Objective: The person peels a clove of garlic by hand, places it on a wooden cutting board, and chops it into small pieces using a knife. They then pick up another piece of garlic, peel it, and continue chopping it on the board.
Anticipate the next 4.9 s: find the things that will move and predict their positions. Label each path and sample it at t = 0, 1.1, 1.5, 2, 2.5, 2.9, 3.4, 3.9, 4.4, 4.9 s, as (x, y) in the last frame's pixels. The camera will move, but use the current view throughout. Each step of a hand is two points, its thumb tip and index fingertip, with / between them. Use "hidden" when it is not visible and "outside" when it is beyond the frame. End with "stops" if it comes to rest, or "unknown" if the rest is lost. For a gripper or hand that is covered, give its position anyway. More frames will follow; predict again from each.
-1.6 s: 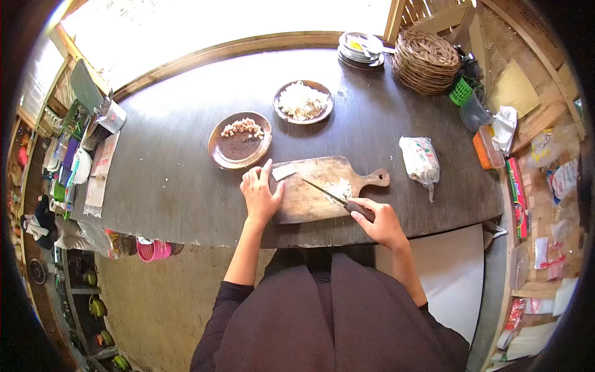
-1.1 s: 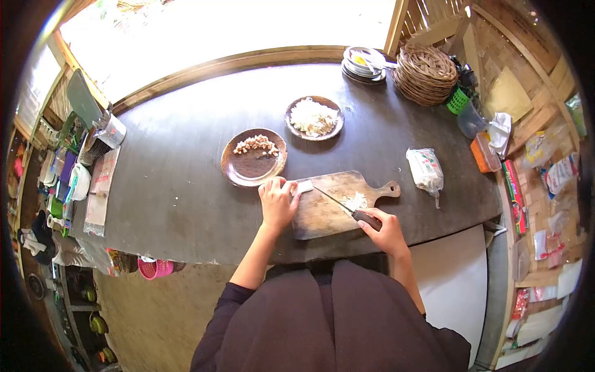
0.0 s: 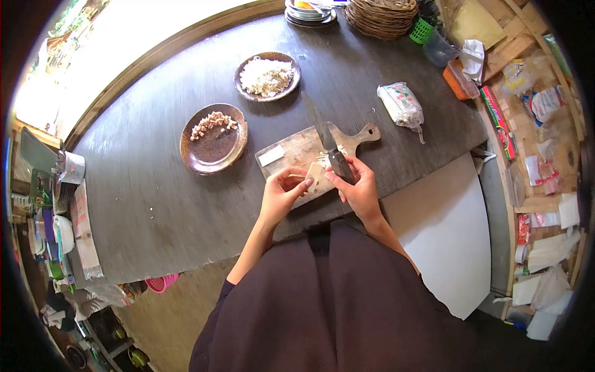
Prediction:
dark-handled kitchen knife: (326, 139) (322, 157) (325, 158) (344, 138) (339, 139) (327, 152) (337, 147) (341, 142) (346, 140) (348, 137)
small pale garlic piece: (313, 173) (333, 181) (339, 183) (330, 175) stops
left hand: (311, 180)/(309, 175) (329, 182)/(326, 175) (334, 182)/(333, 177) (322, 181)/(321, 176) (324, 185)/(320, 180) (326, 185)/(318, 175) (323, 185)/(317, 175) (324, 184)/(319, 176) (325, 184)/(320, 176) (329, 185)/(320, 177)
right hand: (327, 175)/(332, 162) (341, 180)/(340, 161) (345, 179)/(343, 161) (343, 176)/(349, 152) (335, 181)/(339, 158) (336, 187)/(338, 165) (339, 192)/(342, 161) (340, 186)/(344, 159) (341, 182)/(349, 155) (342, 180)/(349, 153)

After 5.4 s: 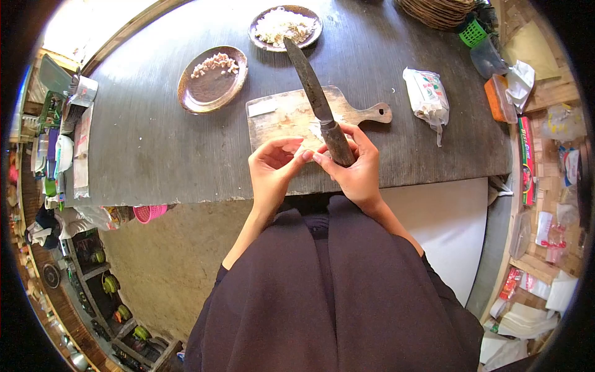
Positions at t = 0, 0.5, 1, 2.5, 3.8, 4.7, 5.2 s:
dark-handled kitchen knife: (322, 109) (312, 110) (306, 109) (334, 161) (333, 159) (337, 162) (340, 165)
small pale garlic piece: (310, 152) (304, 153) (300, 151) (303, 141) stops
left hand: (306, 153)/(299, 139) (298, 153)/(292, 139) (292, 146)/(289, 132) (305, 173)/(303, 148) stops
right hand: (315, 156)/(327, 128) (311, 155)/(320, 128) (305, 152)/(315, 127) (350, 181)/(344, 158) (353, 182)/(341, 160) (354, 187)/(344, 164) (359, 191)/(350, 169)

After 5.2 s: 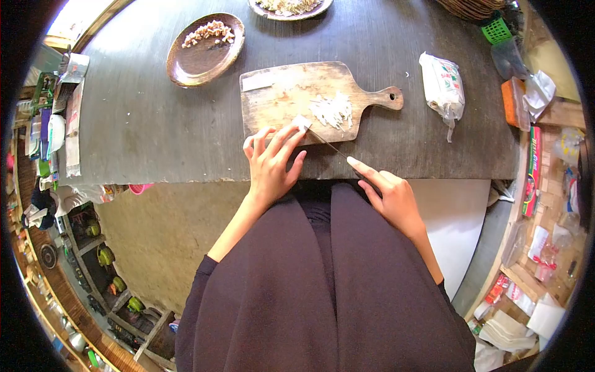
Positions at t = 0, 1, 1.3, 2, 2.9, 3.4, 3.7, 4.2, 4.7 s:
dark-handled kitchen knife: (341, 153) (348, 134) (343, 150) (332, 149) (326, 145) (327, 151) (327, 151) stops
left hand: (298, 154)/(302, 131) (293, 135)/(291, 126) (293, 137)/(288, 129) (295, 139)/(296, 127) stops
right hand: (359, 184)/(352, 159) (368, 171)/(363, 144) (357, 180)/(353, 155) (346, 179)/(339, 153) (339, 176)/(334, 151) stops

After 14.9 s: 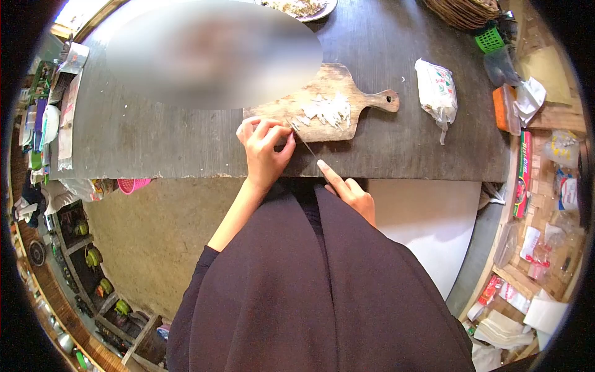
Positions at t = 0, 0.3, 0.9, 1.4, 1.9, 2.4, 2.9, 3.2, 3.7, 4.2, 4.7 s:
dark-handled kitchen knife: (315, 156) (312, 152) (313, 154) (312, 155) (308, 152) (308, 152) (310, 153) (308, 151) (306, 151) (305, 150) (303, 147)
right hand: (325, 190)/(321, 163) (322, 184)/(319, 157) (321, 186)/(319, 158) (320, 188)/(318, 159) (317, 185)/(314, 157) (317, 184)/(313, 157) (317, 186)/(315, 156) (316, 184)/(312, 155) (313, 184)/(312, 156) (313, 182)/(310, 156) (312, 178)/(308, 151)

